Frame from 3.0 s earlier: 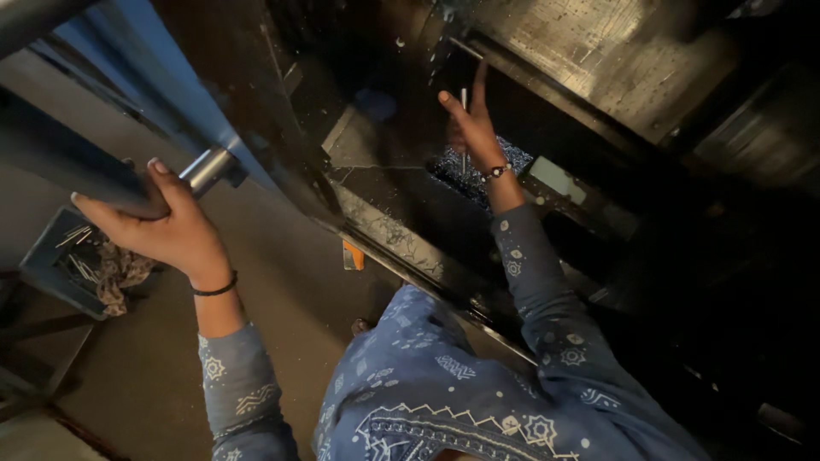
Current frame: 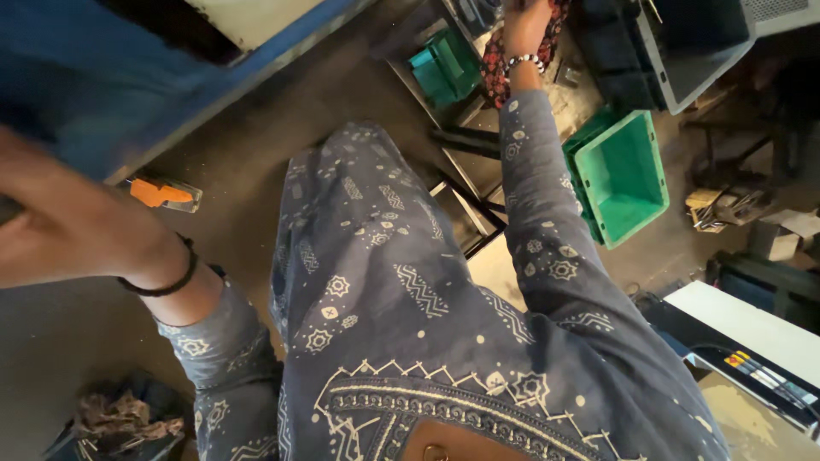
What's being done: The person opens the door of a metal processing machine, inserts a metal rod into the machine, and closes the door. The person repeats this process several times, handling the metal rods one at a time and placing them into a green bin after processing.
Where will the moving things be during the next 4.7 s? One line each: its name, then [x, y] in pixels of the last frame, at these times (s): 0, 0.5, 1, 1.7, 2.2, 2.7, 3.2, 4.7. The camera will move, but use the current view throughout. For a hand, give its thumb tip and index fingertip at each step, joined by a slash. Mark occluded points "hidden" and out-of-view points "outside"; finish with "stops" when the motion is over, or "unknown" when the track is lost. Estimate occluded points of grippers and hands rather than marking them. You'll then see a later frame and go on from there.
blue sliding door with window grid: [77, 83] [68, 87] [3, 136] outside stops
metal rod: hidden hidden hidden [599, 107] [580, 107] [565, 124] [578, 121] [556, 121]
flat metal snap gauge: hidden hidden hidden hidden [557, 104] [558, 121] stops
left hand: outside/[22, 153] outside [195, 96]/[160, 79] unknown

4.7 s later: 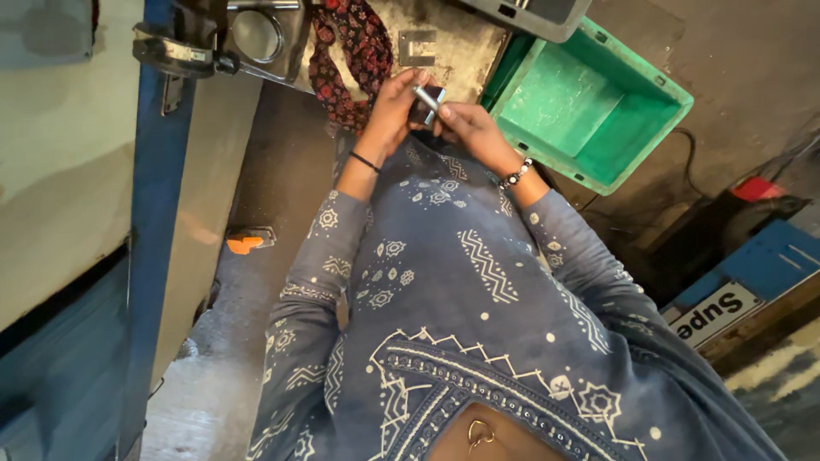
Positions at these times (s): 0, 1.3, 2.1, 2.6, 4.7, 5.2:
worn blue sliding door: hidden hidden outside hidden hidden [539, 459]
flat metal snap gauge: [427, 105] [399, 81] hidden hidden hidden hidden
left hand: [431, 58]/[444, 74] [340, 170]/[323, 152] [272, 377]/[257, 393] outside unknown
right hand: [434, 104]/[432, 130] [533, 37]/[541, 25] [281, 370]/[290, 362] [300, 460]/[308, 460] outside outside

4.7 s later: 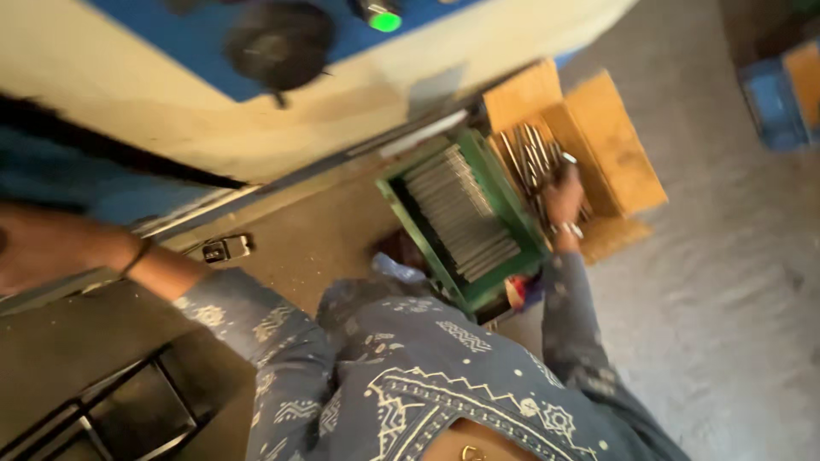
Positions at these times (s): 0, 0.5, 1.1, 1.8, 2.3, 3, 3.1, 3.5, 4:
worn blue sliding door: hidden [69, 158] outside outside outside outside outside outside outside
metal rod: [564, 169] [438, 175] [250, 245] [59, 105] outside outside outside outside hidden
right hand: [544, 164]/[555, 149] [452, 170]/[440, 149] [259, 252]/[238, 237] [0, 63]/outside outside outside outside outside outside

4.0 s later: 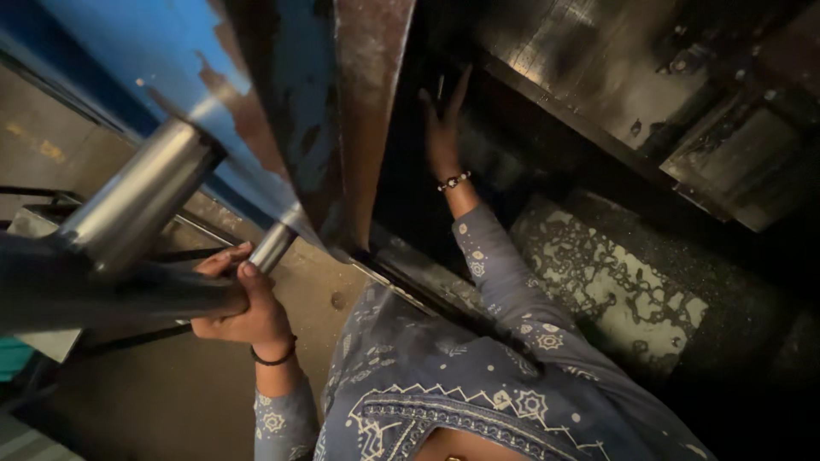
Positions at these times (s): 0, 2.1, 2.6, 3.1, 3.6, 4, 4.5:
worn blue sliding door: [218, 115] hidden [474, 224] [500, 383] stops
metal rod: [441, 92] outside outside outside outside outside outside
right hand: [422, 96]/[471, 64] outside outside outside outside outside outside

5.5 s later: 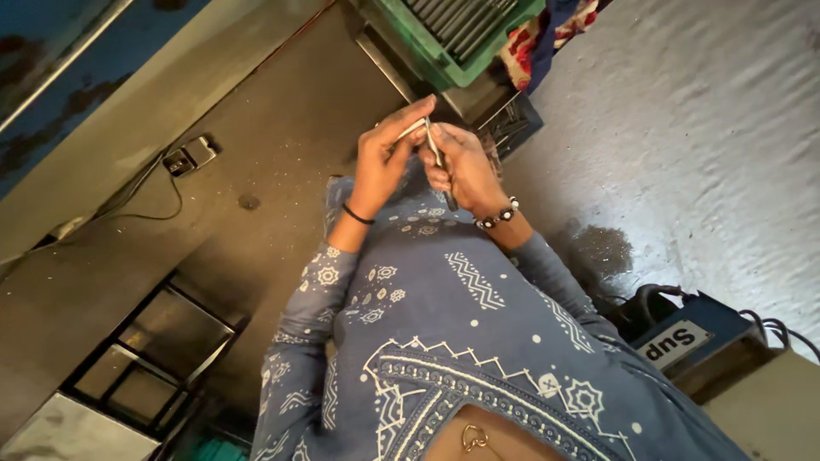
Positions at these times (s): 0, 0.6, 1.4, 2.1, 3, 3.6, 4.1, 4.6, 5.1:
metal rod: [439, 163] [450, 138] [472, 129] [300, 318] outside outside outside outside outside
small metal gauge: [410, 131] [432, 108] [432, 117] hidden hidden hidden hidden hidden hidden
left hand: [417, 132]/[429, 106] [422, 114]/[435, 85] [442, 103]/[442, 93] [306, 331]/[299, 324] outside outside outside outside outside
right hand: [436, 127]/[421, 141] [461, 107]/[443, 120] [468, 121]/[452, 111] [306, 324]/[295, 319] outside outside outside outside outside

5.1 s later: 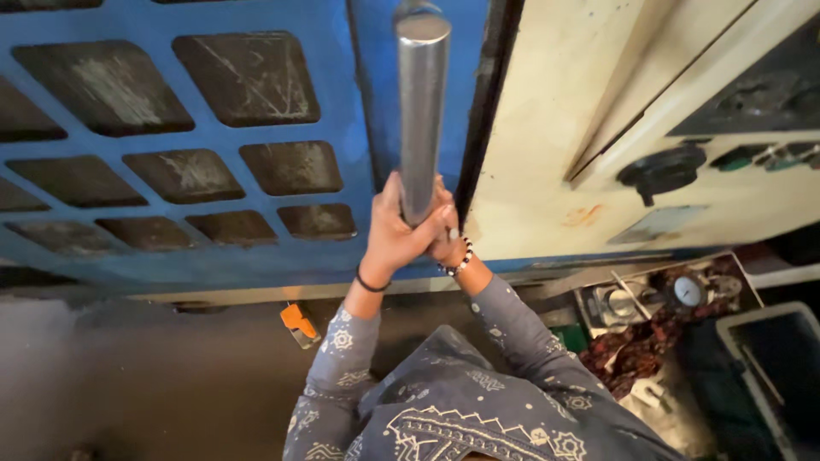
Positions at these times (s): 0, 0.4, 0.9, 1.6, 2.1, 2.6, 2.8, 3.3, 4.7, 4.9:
blue sliding door with window grid: [243, 141] [229, 115] [218, 101] [281, 126] [264, 151] [225, 167] [229, 171] [246, 167] [248, 179] [249, 178]
metal rod: [451, 237] [452, 231] [453, 224] [416, 226] [417, 233] [427, 230] [428, 230] [428, 233] [423, 240] [422, 239]
left hand: [447, 205]/[430, 179] [459, 203]/[443, 181] [444, 185]/[430, 166] [409, 177]/[394, 159] [416, 177]/[402, 163] [428, 180]/[419, 161] [433, 180]/[422, 162] [433, 184]/[420, 166] [426, 189]/[413, 169] [425, 188]/[412, 168]
right hand: [428, 220]/[409, 191] [463, 196]/[438, 175] [439, 198]/[419, 165] [399, 202]/[384, 176] [402, 199]/[389, 173] [425, 198]/[403, 169] [429, 198]/[409, 164] [425, 207]/[406, 169] [413, 216]/[403, 178] [412, 216]/[403, 175]

